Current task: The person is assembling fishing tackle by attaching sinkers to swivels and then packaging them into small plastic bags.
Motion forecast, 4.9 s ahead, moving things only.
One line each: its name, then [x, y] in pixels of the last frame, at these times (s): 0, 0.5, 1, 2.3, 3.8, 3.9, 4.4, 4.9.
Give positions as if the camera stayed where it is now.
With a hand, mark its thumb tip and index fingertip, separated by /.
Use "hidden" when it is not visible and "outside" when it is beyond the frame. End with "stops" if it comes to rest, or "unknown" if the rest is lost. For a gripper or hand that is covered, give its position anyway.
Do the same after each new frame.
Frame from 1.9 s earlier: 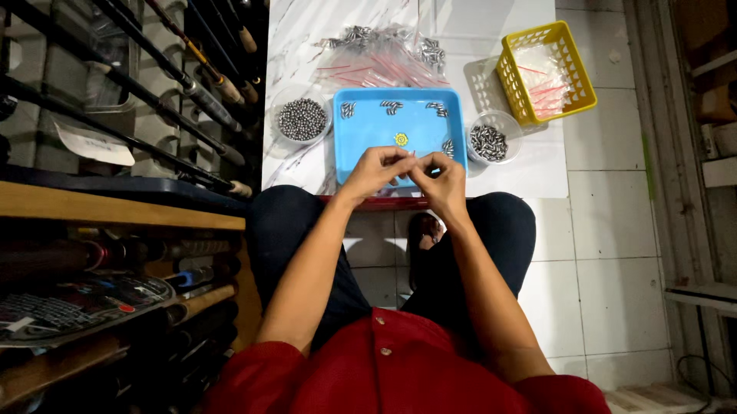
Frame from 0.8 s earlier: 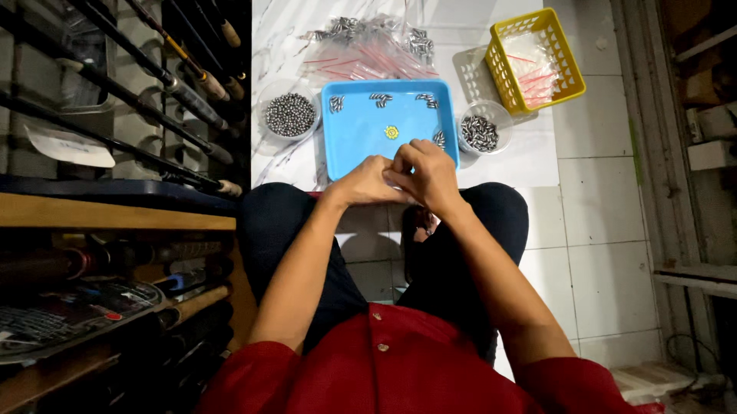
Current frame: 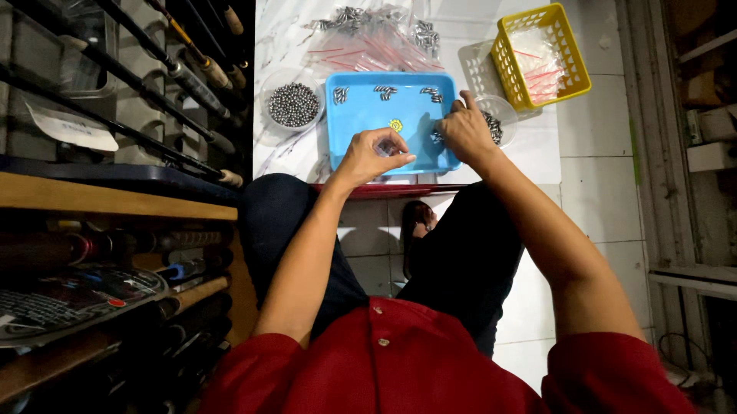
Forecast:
bunch of small metal sinkers: [438, 137] [438, 135] [391, 138] [438, 137] [433, 142] [433, 142] [431, 135] [424, 114]
right hand: [446, 130]/[444, 133] [439, 134]/[444, 131] [394, 141]/[392, 133] [442, 137]/[444, 129] [434, 123]/[428, 116] [441, 132]/[434, 122] [438, 136]/[433, 131] [417, 127]/[418, 117]

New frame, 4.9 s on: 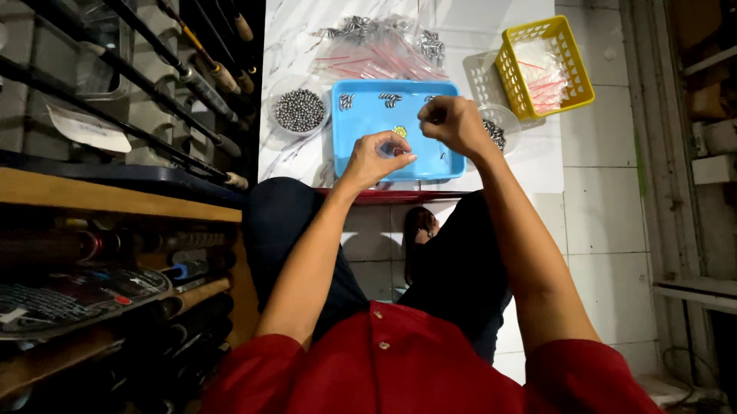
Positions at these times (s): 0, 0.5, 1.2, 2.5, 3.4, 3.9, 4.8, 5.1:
small clear zip bag: [389, 151] [389, 152] [390, 152] [401, 153] [398, 157] [393, 150] [428, 52] [421, 56]
bunch of small metal sinkers: [428, 118] [389, 152] [390, 152] [401, 166] [399, 166] [392, 158] [431, 38] [428, 41]
left hand: [412, 160]/[409, 150] [413, 162]/[410, 152] [415, 161]/[412, 151] [411, 151]/[408, 137] [406, 140]/[404, 138] [390, 130]/[389, 130] [385, 132]/[392, 128] [388, 138]/[396, 132]
right hand: [422, 132]/[423, 122] [427, 127]/[421, 120] [450, 149]/[446, 150] [413, 147]/[414, 142] [409, 146]/[411, 144] [414, 145]/[420, 149] [443, 47]/[444, 44] [473, 50]/[469, 41]

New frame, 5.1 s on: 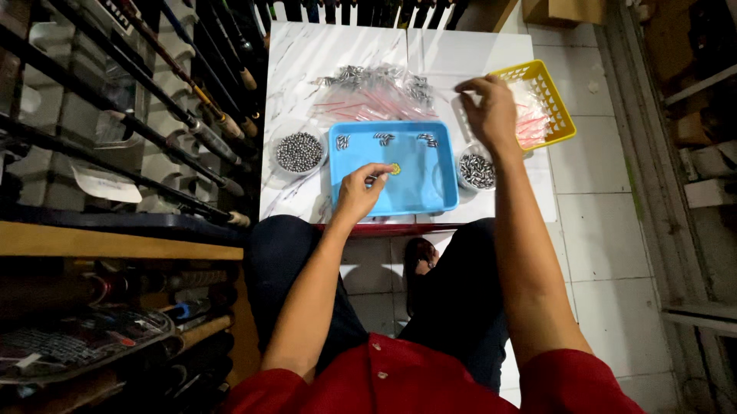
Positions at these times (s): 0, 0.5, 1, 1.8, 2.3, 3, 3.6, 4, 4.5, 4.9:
small clear zip bag: hidden [521, 114] [531, 119] [492, 125] [389, 172] [384, 175] [389, 184] [387, 185] [389, 197] [372, 183]
small clear zip bag: hidden hidden hidden [492, 125] [379, 159] [365, 157] stops
left hand: [385, 176]/[392, 171] [385, 180]/[393, 172] [386, 182]/[393, 173] [392, 177]/[393, 165] [385, 171]/[382, 159] [384, 183]/[389, 167] [405, 198]/[398, 178] [384, 184]/[387, 177] [402, 219]/[398, 168] [390, 191]/[385, 181]
right hand: [461, 95]/[456, 87] [515, 121]/[521, 111] [526, 106]/[525, 104] [512, 108]/[511, 109] [403, 170]/[404, 170] [402, 176]/[401, 175] [393, 182]/[397, 183] [393, 181]/[396, 185] [389, 198]/[394, 195] [390, 166]/[377, 157]

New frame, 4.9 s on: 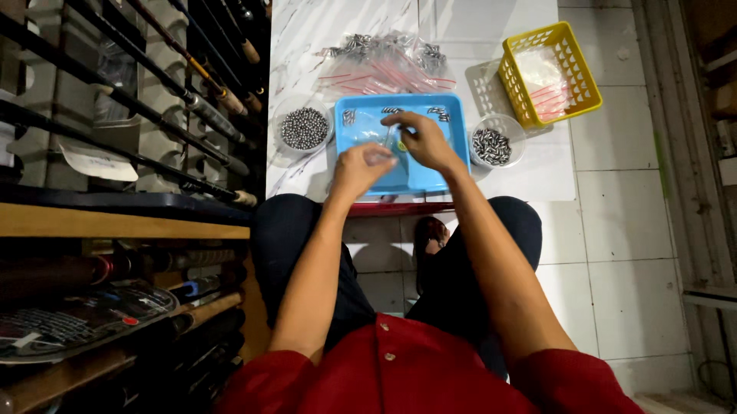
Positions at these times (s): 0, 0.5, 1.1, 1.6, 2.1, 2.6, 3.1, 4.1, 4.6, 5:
small clear zip bag: [379, 159] [350, 141] [382, 154] [387, 158] [408, 192] [400, 167] [395, 164] stops
small clear zip bag: [372, 130] [375, 184] stops
bunch of small metal sinkers: [439, 114] [439, 114] [438, 116] [438, 129] [438, 122] [438, 125] [420, 130] [444, 136] [442, 133] [441, 129]
left hand: [397, 167]/[392, 156] [375, 138]/[360, 125] [400, 159]/[393, 142] [403, 166]/[398, 151] [416, 203]/[418, 190] [423, 183]/[417, 166] [418, 174]/[409, 150] [415, 168]/[401, 137] stops
right hand: [397, 140]/[383, 130] [433, 134]/[417, 132] [445, 117]/[438, 120] [442, 137]/[440, 135] [439, 137]/[439, 126] [439, 136]/[440, 127] [415, 139]/[418, 130] [441, 126]/[436, 120] [453, 133]/[448, 136] [452, 128]/[448, 132]

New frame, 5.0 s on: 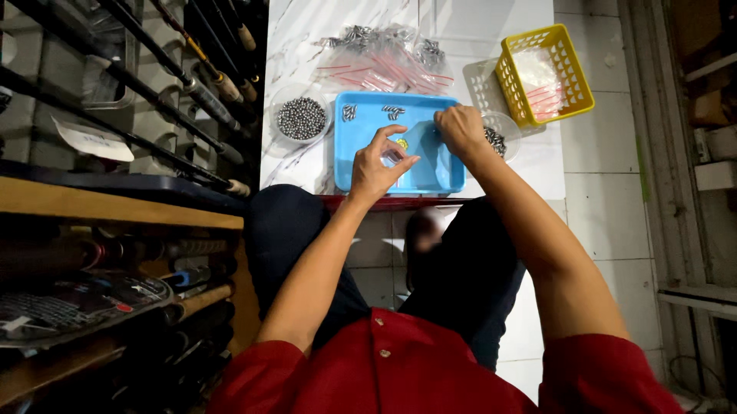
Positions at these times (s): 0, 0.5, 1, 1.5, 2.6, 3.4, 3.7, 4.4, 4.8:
bunch of small metal sinkers: [439, 124] [441, 122] [408, 134] [389, 154] stops
right hand: [451, 123]/[446, 127] [447, 118]/[447, 126] [407, 137]/[409, 130] [426, 129]/[423, 123] [441, 133]/[444, 127] [449, 116]/[445, 121] [447, 115]/[447, 123] [444, 131]/[449, 125] [447, 121]/[445, 120]

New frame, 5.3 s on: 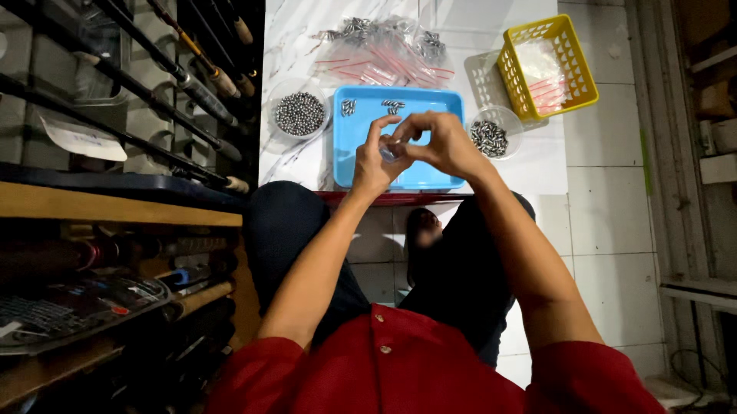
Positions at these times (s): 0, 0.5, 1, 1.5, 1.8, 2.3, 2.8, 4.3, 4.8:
small clear zip bag: [389, 151] [398, 158] [400, 156] [400, 157] [401, 156] [437, 78] [402, 59] stops
small clear zip bag: [388, 171] [388, 171] [388, 171] [388, 171] [388, 171] [388, 171] [380, 166] [399, 148] [397, 147]
bunch of small metal sinkers: [389, 153] [399, 172] [403, 164] [403, 167] [401, 163] [437, 80] hidden hidden hidden
left hand: [412, 153]/[398, 121] [413, 157]/[402, 127] [399, 138]/[401, 137] [399, 141]/[399, 140] [399, 140]/[397, 134] [384, 142]/[390, 133] [384, 169]/[383, 154] [412, 159]/[406, 152] [395, 151]/[396, 150]
right hand: [397, 151]/[399, 140] [410, 148]/[411, 147] [414, 147]/[415, 148] [407, 150]/[412, 150] [413, 150]/[420, 152] [445, 66]/[445, 69] [428, 119]/[426, 112] [398, 142]/[401, 148] [401, 139]/[405, 146]

